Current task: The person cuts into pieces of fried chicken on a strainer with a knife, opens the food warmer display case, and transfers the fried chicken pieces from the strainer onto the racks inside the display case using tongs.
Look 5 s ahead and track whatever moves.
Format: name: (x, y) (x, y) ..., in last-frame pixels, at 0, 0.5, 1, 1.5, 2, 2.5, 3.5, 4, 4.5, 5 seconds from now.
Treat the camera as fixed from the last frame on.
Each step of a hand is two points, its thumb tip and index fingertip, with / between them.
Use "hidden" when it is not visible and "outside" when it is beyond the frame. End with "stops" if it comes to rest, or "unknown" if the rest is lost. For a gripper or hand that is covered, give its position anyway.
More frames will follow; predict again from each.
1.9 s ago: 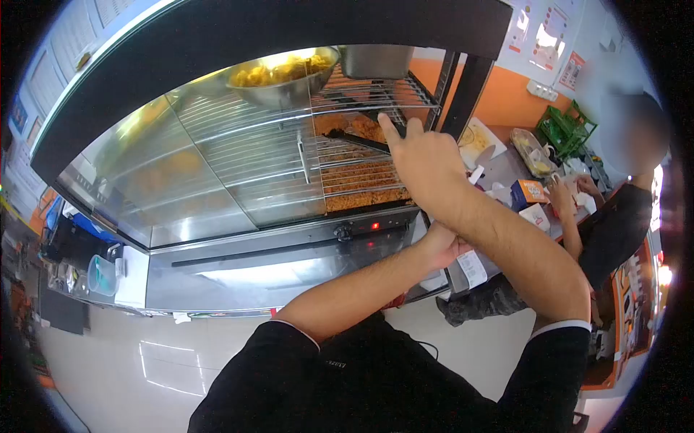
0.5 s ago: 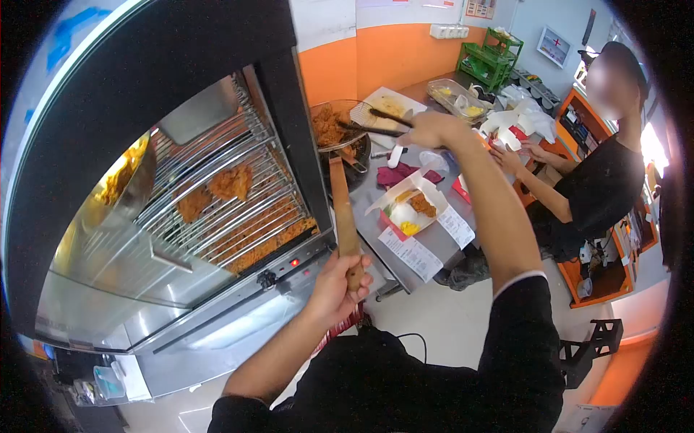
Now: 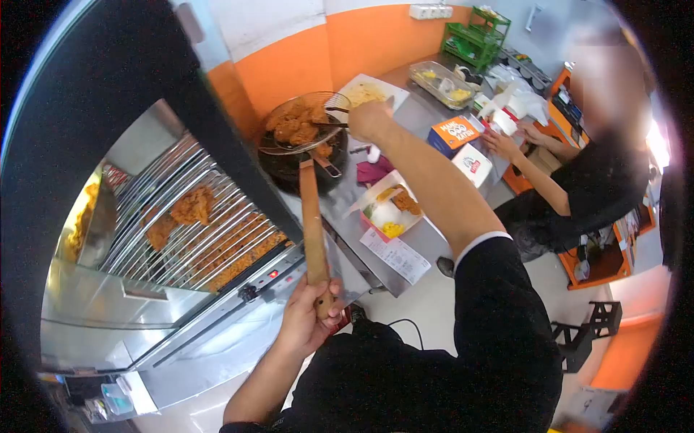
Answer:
black tongs: (338, 117) (351, 115) (353, 119) (341, 116) (375, 138) (394, 286) (178, 276) (180, 385) (205, 367) (150, 314)
fried chicken piece: hidden hidden (331, 107) (304, 107) (300, 105) (277, 205) (153, 267) hidden hidden hidden
left hand: (325, 283)/(330, 267) (315, 278)/(325, 264) (298, 270)/(315, 255) (291, 278)/(308, 266) (280, 298)/(302, 281) (253, 343)/(269, 328) (227, 367)/(236, 355) (213, 386)/(219, 374) (215, 398)/(218, 386) (216, 404)/(217, 393)
right hand: (359, 129)/(362, 127) (370, 137)/(369, 135) (367, 141)/(372, 137) (365, 136)/(363, 136) (415, 177)/(410, 158) (448, 391)/(447, 325) (176, 266)/(183, 283) (198, 394)/(181, 391) (262, 407)/(219, 375) (197, 336)/(148, 305)

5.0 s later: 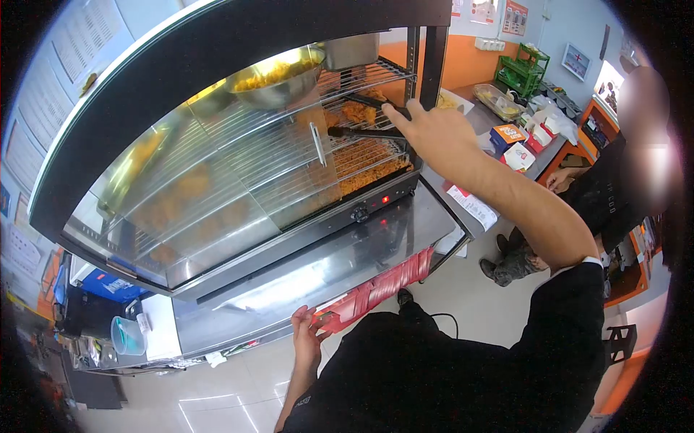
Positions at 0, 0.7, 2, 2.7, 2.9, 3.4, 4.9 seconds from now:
black tongs: (377, 120) (385, 137) (571, 132) (565, 134) (562, 134) (562, 130) (534, 125)
fried chicken piece: (312, 121) (334, 126) (542, 110) (545, 129) (541, 131) (541, 139) (541, 139)
left hand: (307, 315)/(306, 307) (314, 319)/(312, 311) (452, 282)/(448, 284) (454, 290)/(450, 294) (469, 279)/(465, 283) (471, 282)/(466, 284) (424, 173)/(438, 178)
right hand: (423, 133)/(392, 105) (453, 169)/(420, 139) (587, 162)/(582, 142) (583, 154)/(575, 140) (580, 151)/(572, 138) (576, 137)/(568, 126) (562, 156)/(556, 119)

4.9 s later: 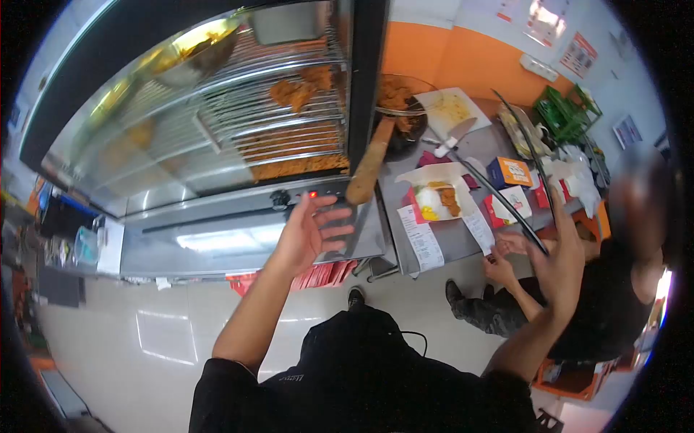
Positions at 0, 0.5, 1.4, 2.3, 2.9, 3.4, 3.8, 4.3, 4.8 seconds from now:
black tongs: (518, 184) (448, 83) (444, 89) (451, 88) (489, 111) (564, 189) (591, 209) (587, 196) (586, 194)
fried chicken piece: hidden hidden (411, 76) (420, 76) (457, 75) (557, 146) (593, 179) (589, 180) (582, 178)
left hand: (305, 194)/(337, 202) (373, 185)/(384, 182) (370, 203)/(378, 194) (371, 197)/(379, 191) (341, 182)/(362, 189) (271, 270)/(277, 265) (361, 316)/(352, 312) (403, 315)/(395, 313) (396, 329)/(388, 329)
right hand: (538, 249)/(557, 192) (472, 85)/(465, 78) (473, 98)/(460, 83) (477, 100)/(467, 88) (518, 143)/(509, 129) (575, 231)/(572, 214) (593, 234)/(593, 228) (588, 208)/(587, 208) (588, 204)/(590, 211)

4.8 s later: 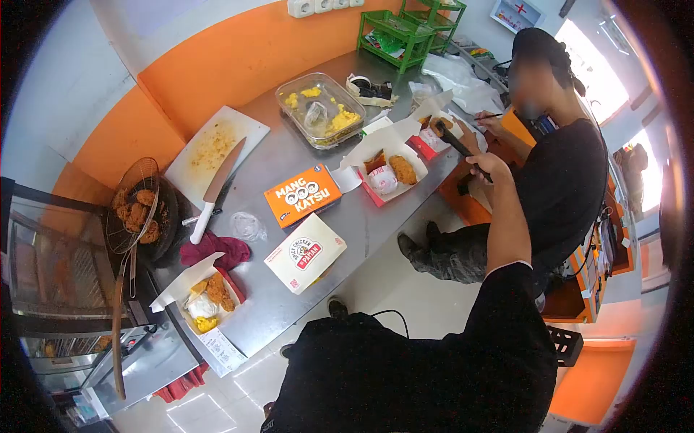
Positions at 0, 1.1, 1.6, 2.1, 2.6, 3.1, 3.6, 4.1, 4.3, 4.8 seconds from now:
black tongs: (458, 145) (442, 122) (128, 211) (125, 216) (134, 209) (102, 315) (101, 381) (67, 367) (66, 370) (99, 408)
fried chicken piece: (440, 126) (429, 145) hidden hidden hidden hidden hidden hidden hidden hidden
fried chicken piece: (145, 197) (145, 197) (145, 197) (140, 198) (128, 183) (78, 254) (76, 330) (54, 318) stops
left hand: (271, 399)/(268, 398) (276, 405)/(270, 402) (263, 406)/(260, 403) (239, 418)/(240, 417) (247, 419)/(246, 417) (248, 418)/(247, 417) (216, 427)/(215, 425) (217, 431)/(214, 426) (213, 427)/(211, 423) (208, 427)/(206, 422)
right hand: (468, 159)/(475, 170) (463, 152)/(454, 150) (155, 232)/(145, 193) (139, 219)/(133, 199) (158, 222)/(155, 197) (139, 375)/(132, 324) outside/(124, 407) (87, 386)/(67, 371) (85, 390)/(65, 373) outside

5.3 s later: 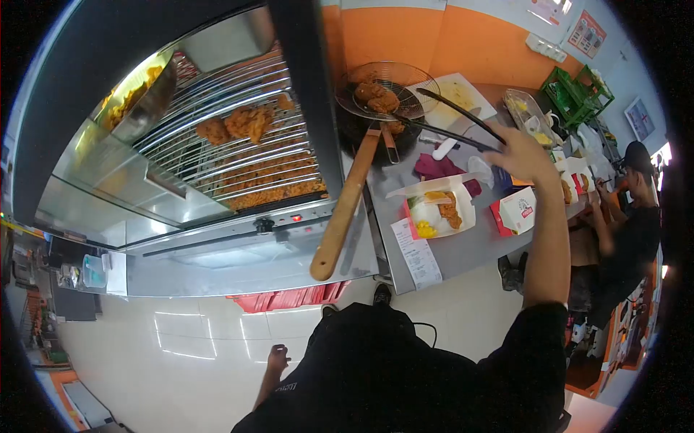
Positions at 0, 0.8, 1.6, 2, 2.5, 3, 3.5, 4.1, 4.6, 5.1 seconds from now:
black tongs: (461, 121) (424, 103) (428, 81) (418, 84) (445, 79) (415, 78) (404, 77) (441, 94) (470, 109) (465, 195)
fried chicken piece: hidden hidden (389, 97) (389, 97) (389, 97) (389, 97) (385, 96) (386, 87) (405, 80) (387, 150)
left hand: (287, 347)/(283, 346) (309, 372)/(305, 371) (303, 371)/(299, 368) (310, 370)/(307, 368) (307, 368)/(301, 366) (311, 370)/(307, 369) (315, 372)/(311, 371) (308, 369)/(304, 368) (308, 359)/(300, 354) (290, 343)/(285, 337)
right hand: (490, 161)/(492, 129) (456, 118)/(444, 100) (464, 78)/(439, 64) (454, 72)/(433, 69) (484, 77)/(462, 65) (443, 62)/(425, 61) (428, 61)/(414, 64) (476, 109)/(460, 88) (532, 158)/(517, 120) (526, 288)/(516, 224)

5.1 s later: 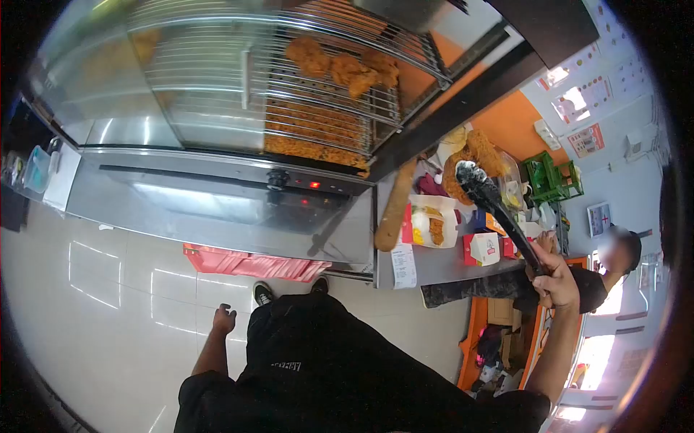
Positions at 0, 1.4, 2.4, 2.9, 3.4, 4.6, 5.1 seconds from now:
black tongs: (504, 216) (361, 71) (421, 164) (536, 188) (447, 128) (505, 225) (426, 159)
fried chicken piece: (475, 165) (296, 53) stops
fried chicken piece: (427, 108) (427, 108) (427, 108) (427, 108) (440, 109) (492, 166) (393, 91)
left hand: (235, 315)/(230, 307) (215, 326)/(210, 323) (218, 332)/(216, 326) (230, 333)/(226, 325) (258, 339)/(250, 336) (231, 315)/(225, 307) (209, 308)/(206, 305)
right hand: (536, 284)/(528, 246) (404, 128)/(406, 73) (461, 264)/(494, 199) (543, 238)/(554, 217) (455, 148)/(458, 149) (537, 300)/(538, 263) (454, 236)/(474, 198)

